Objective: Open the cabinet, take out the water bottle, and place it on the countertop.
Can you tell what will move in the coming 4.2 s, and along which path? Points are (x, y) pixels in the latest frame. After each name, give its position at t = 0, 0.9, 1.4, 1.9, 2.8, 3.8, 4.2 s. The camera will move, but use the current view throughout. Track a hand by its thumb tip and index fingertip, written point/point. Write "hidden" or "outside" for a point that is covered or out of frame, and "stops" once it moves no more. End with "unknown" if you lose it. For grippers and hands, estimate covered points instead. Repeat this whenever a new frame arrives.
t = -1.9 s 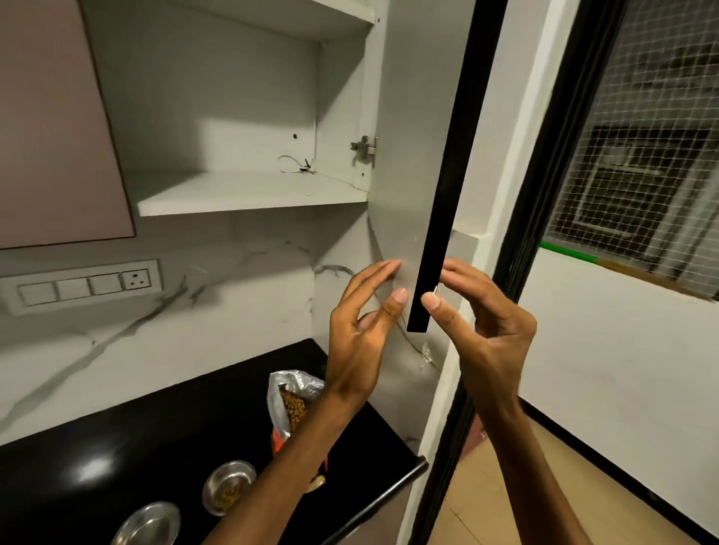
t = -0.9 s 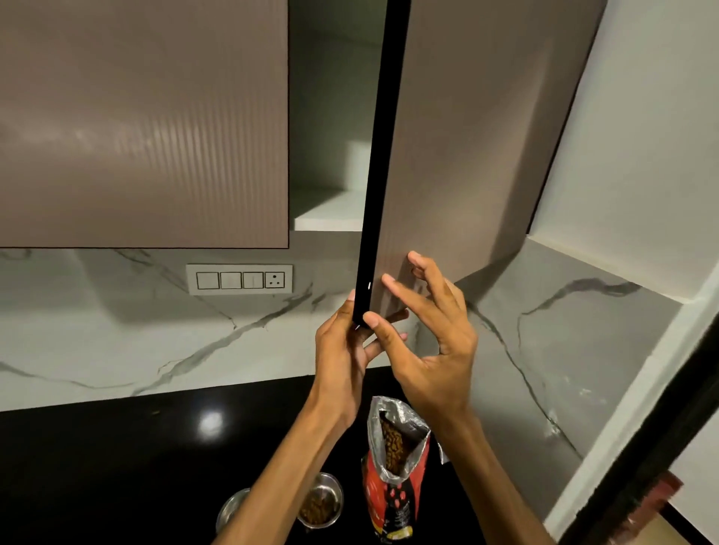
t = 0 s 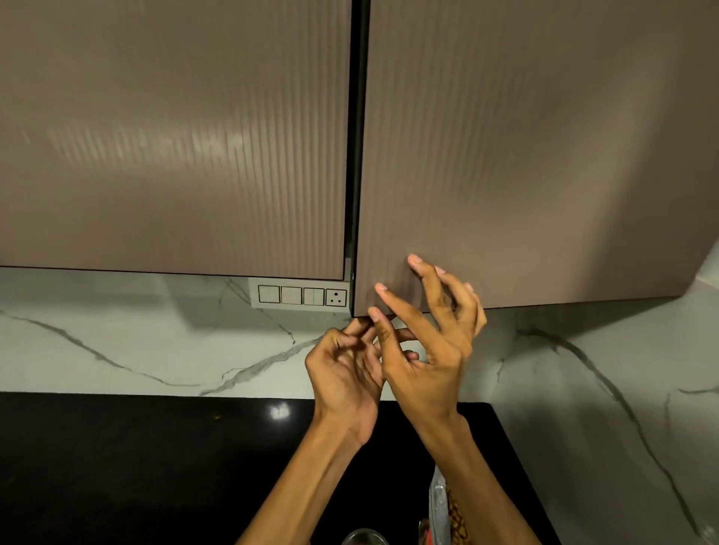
brown cabinet door: (534, 152) (503, 142) stops
brown cabinet door: (174, 137) (174, 137) (174, 137) (179, 134) (130, 117) hidden hidden
left hand: (362, 339)/(388, 326) (357, 307)/(385, 283) (350, 297)/(370, 285) (310, 273)/(313, 274) (317, 312)/(319, 302) (115, 518)/(137, 497) outside
right hand: (380, 302)/(387, 280) (370, 276)/(375, 257) (373, 275)/(375, 257) (371, 283)/(379, 264) (328, 305)/(338, 274) (111, 505)/(132, 438) outside

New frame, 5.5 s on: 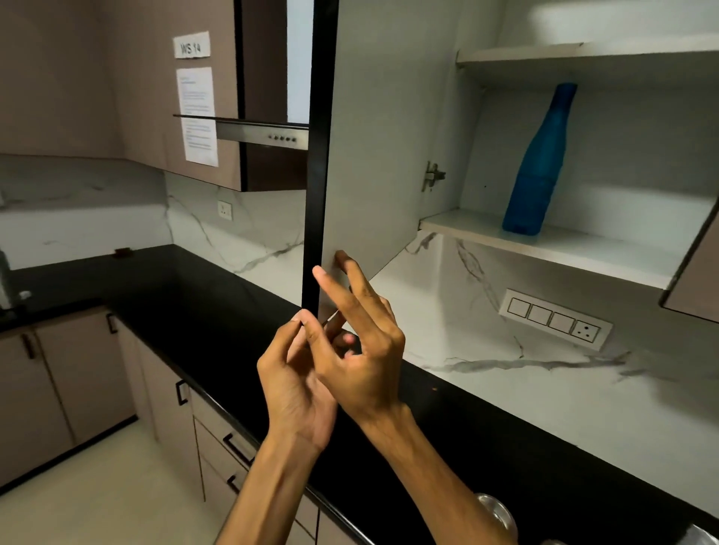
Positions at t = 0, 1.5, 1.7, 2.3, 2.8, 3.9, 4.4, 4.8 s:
brown cabinet door: (376, 140) (332, 136) (333, 138) (299, 153) stops
blue plastic water bottle: (539, 169) (539, 169) (539, 169) (539, 169) (539, 169) (555, 163) (548, 163) (547, 163)
left hand: (305, 314)/(321, 329) (241, 297)/(269, 291) (260, 303)/(283, 301) (381, 290)/(410, 298) (488, 270)/(508, 278) (562, 208)/(515, 184) (543, 208)/(513, 186) (544, 204)/(514, 186)
right hand: (304, 310)/(327, 266) (247, 298)/(256, 261) (259, 303)/(269, 267) (383, 291)/(396, 265) (505, 265)/(519, 244) (536, 171)/(584, 152) (532, 174)/(564, 159) (525, 175)/(557, 163)

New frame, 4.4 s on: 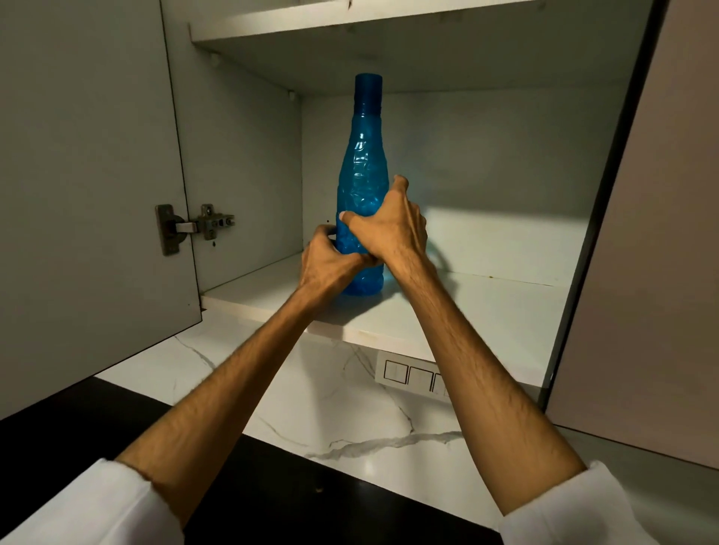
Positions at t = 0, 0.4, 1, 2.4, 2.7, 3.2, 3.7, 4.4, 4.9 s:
blue plastic water bottle: (363, 193) (363, 193) (362, 192) (121, 438) outside outside outside outside outside
left hand: (375, 257)/(337, 226) (376, 249)/(339, 225) (379, 249)/(338, 229) outside/(178, 440) outside/(159, 525) outside outside outside outside
right hand: (345, 210)/(389, 185) (339, 212)/(383, 189) (335, 211)/(382, 187) (118, 459)/(272, 346) outside/(244, 451) outside/(267, 544) outside outside outside

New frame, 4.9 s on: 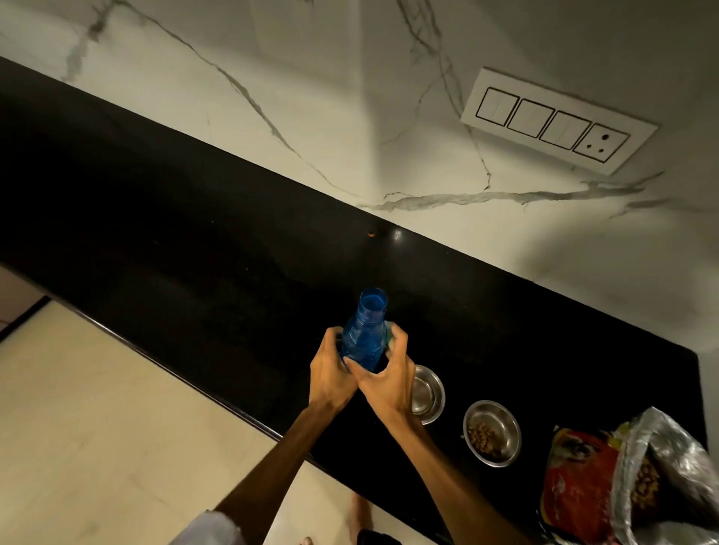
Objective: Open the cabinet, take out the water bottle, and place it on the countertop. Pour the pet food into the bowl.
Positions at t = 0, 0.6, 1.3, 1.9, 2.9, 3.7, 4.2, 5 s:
blue plastic water bottle: (366, 335) (365, 339) (331, 409) stops
left hand: (372, 361)/(346, 330) (369, 364)/(342, 331) (358, 387)/(324, 347) (213, 407)/(146, 353) unknown
right hand: (346, 362)/(385, 322) (346, 366)/(385, 322) (332, 390)/(379, 354) (132, 443)/(186, 374) unknown

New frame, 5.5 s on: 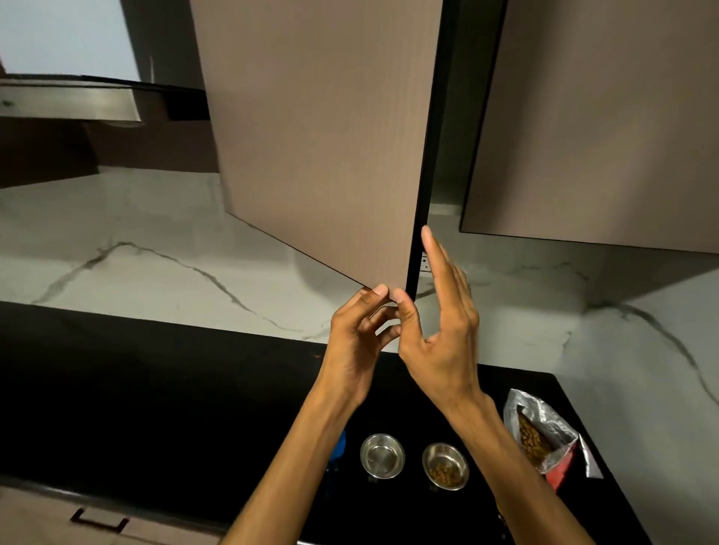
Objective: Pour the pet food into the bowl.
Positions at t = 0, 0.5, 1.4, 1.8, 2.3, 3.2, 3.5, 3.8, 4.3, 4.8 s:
brown cabinet door: (326, 133) (349, 122) (360, 129) (361, 131) (362, 133) (353, 158) stops
left hand: (389, 291)/(394, 300) (432, 260)/(433, 270) (440, 233)/(438, 239) (439, 233)/(438, 236) (437, 234)/(439, 242) (453, 271)/(456, 276) (467, 309)/(472, 311) (486, 348)/(492, 349) (520, 408)/(523, 406) (507, 435)/(509, 427)
right hand: (400, 290)/(436, 233) (436, 256)/(470, 212) (451, 225)/(467, 197) (451, 223)/(464, 196) (451, 224)/(465, 199) (464, 265)/(476, 241) (478, 301)/(488, 277) (500, 343)/(509, 318) (538, 406)/(548, 383) (572, 456)/(571, 436)

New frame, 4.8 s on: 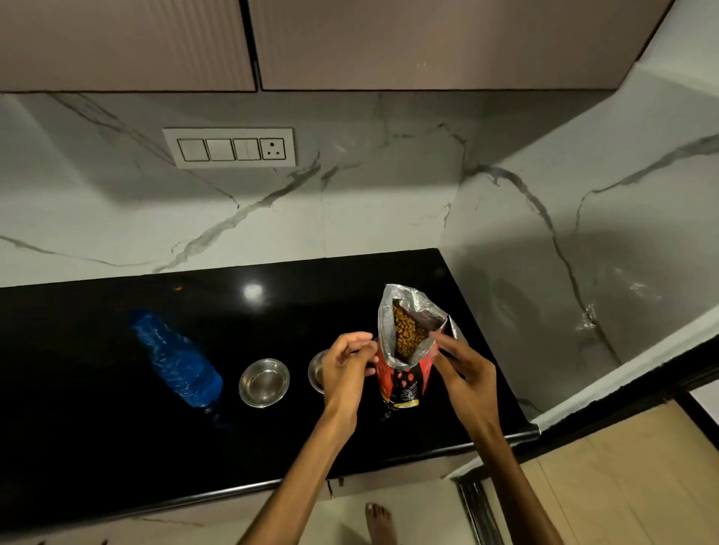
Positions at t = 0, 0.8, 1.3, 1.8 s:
open red pet food bag: (407, 346) (413, 336) stops
left hand: (372, 349)/(373, 339) (374, 361)/(378, 331) (385, 366)/(389, 330) (396, 342)/(393, 333)
right hand: (434, 354)/(433, 334) (434, 362)/(434, 329) (434, 353)/(418, 350) (423, 352)/(415, 352)

